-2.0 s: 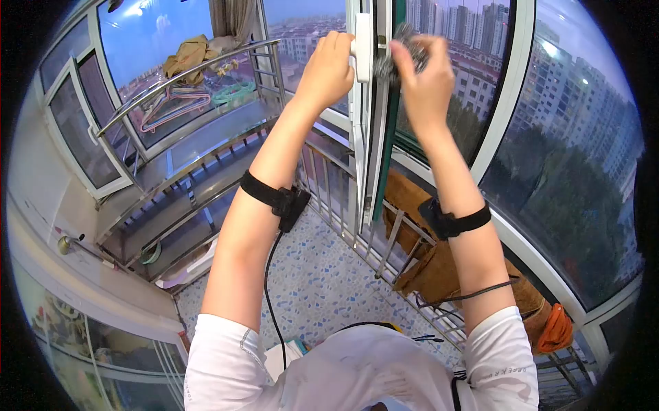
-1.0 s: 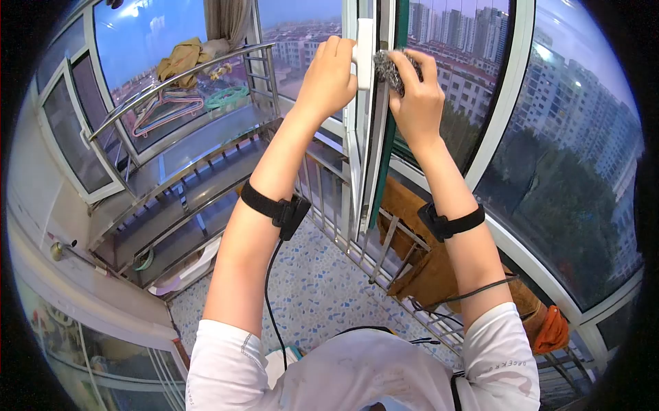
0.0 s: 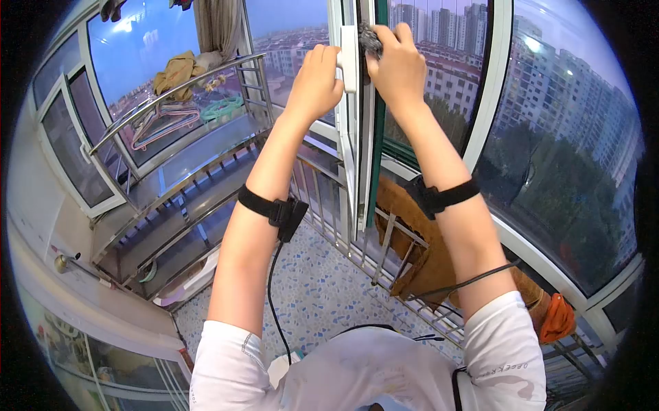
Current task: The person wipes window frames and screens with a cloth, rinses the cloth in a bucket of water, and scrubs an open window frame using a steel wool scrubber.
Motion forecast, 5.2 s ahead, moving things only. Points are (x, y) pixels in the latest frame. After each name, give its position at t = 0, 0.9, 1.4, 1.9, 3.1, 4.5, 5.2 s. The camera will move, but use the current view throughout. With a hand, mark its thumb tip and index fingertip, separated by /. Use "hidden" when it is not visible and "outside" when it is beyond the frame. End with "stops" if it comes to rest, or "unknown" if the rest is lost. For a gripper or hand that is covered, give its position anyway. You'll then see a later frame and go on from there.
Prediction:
steel wool scrubber: (371, 42) (371, 106) (372, 101) (379, 102) (370, 61) (375, 46) (388, 108)
left hand: (335, 75)/(339, 48) (332, 76)/(339, 49) (333, 81)/(334, 52) (336, 74)/(342, 48) (335, 75)/(339, 48) (354, 71)/(346, 46) (344, 72)/(344, 48)
right hand: (373, 51)/(374, 26) (378, 116)/(372, 92) (380, 108)/(377, 93) (385, 110)/(383, 93) (371, 69)/(369, 39) (380, 52)/(376, 32) (390, 112)/(382, 87)

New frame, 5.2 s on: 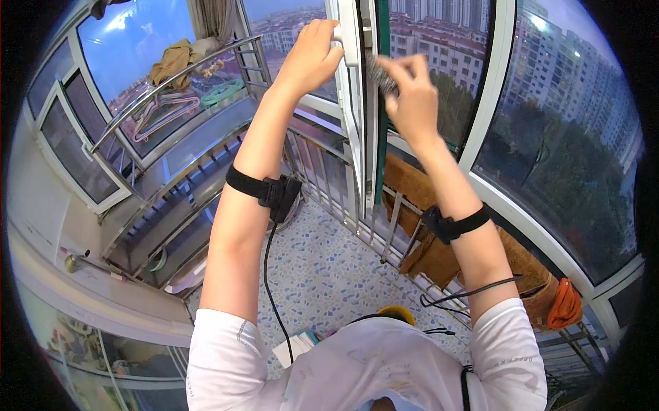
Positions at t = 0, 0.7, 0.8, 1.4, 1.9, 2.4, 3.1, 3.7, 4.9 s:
steel wool scrubber: (386, 80) (374, 90) (387, 52) (375, 101) (362, 54) (376, 66) (372, 65) (416, 58) (400, 63)
right hand: (389, 85)/(378, 58) (385, 99)/(372, 72) (394, 63)/(383, 30) (384, 108)/(369, 80) (370, 64)/(358, 34) (385, 75)/(372, 47) (372, 70)/(373, 46) (400, 50)/(414, 42) (402, 66)/(396, 44)

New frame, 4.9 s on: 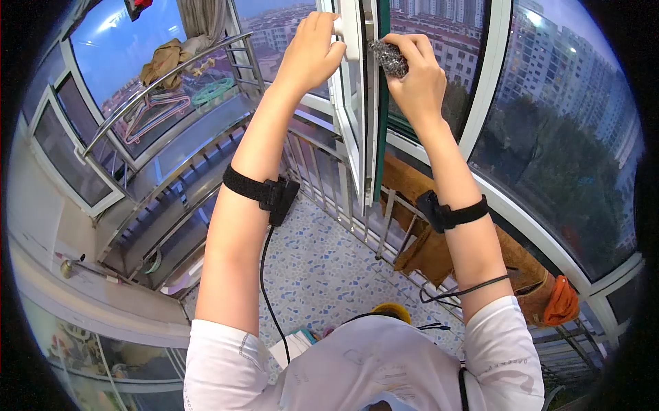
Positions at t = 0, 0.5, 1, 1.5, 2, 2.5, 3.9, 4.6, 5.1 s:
steel wool scrubber: (390, 59) (376, 67) (384, 74) (375, 58) (380, 59) (368, 38) (370, 35) (376, 13) (374, 16)
right hand: (392, 61)/(385, 39) (386, 72)/(364, 44) (386, 82)/(374, 56) (381, 65)/(369, 42) (391, 62)/(377, 43) (382, 42)/(362, 25) (384, 44)/(363, 23) (367, 18)/outside (374, 20)/(373, 3)

